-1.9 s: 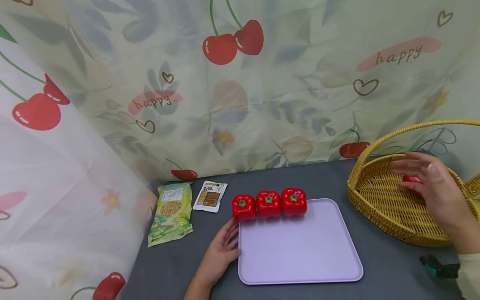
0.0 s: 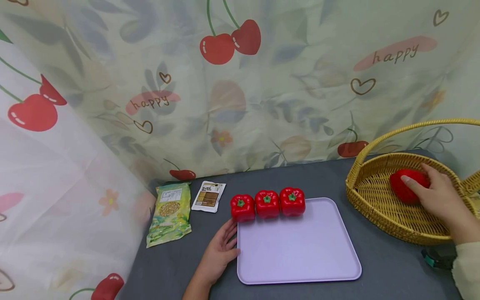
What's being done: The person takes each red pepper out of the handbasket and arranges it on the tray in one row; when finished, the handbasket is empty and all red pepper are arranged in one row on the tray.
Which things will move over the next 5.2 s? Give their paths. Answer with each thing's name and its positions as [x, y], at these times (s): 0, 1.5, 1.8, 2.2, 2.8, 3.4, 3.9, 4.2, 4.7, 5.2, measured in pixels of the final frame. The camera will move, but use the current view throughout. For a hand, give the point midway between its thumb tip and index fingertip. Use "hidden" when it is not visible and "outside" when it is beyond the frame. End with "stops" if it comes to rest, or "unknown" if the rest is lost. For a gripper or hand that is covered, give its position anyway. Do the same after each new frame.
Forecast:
red bell pepper: [408, 185] [396, 187] [401, 181] [402, 176] [387, 174] [353, 189] [333, 200] [327, 204] [323, 202] [320, 197]
right hand: [410, 169] [393, 174] [396, 170] [398, 170] [386, 172] [353, 189] [334, 197] [327, 201] [322, 199] [320, 195]

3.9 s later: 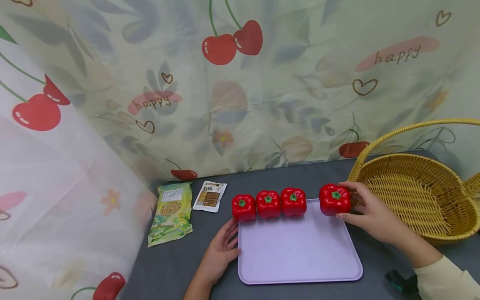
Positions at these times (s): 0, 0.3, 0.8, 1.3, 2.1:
red bell pepper: [335, 200] [328, 204] [324, 202] [321, 198] [319, 198]
right hand: [335, 197] [328, 201] [323, 200] [321, 195] [319, 195]

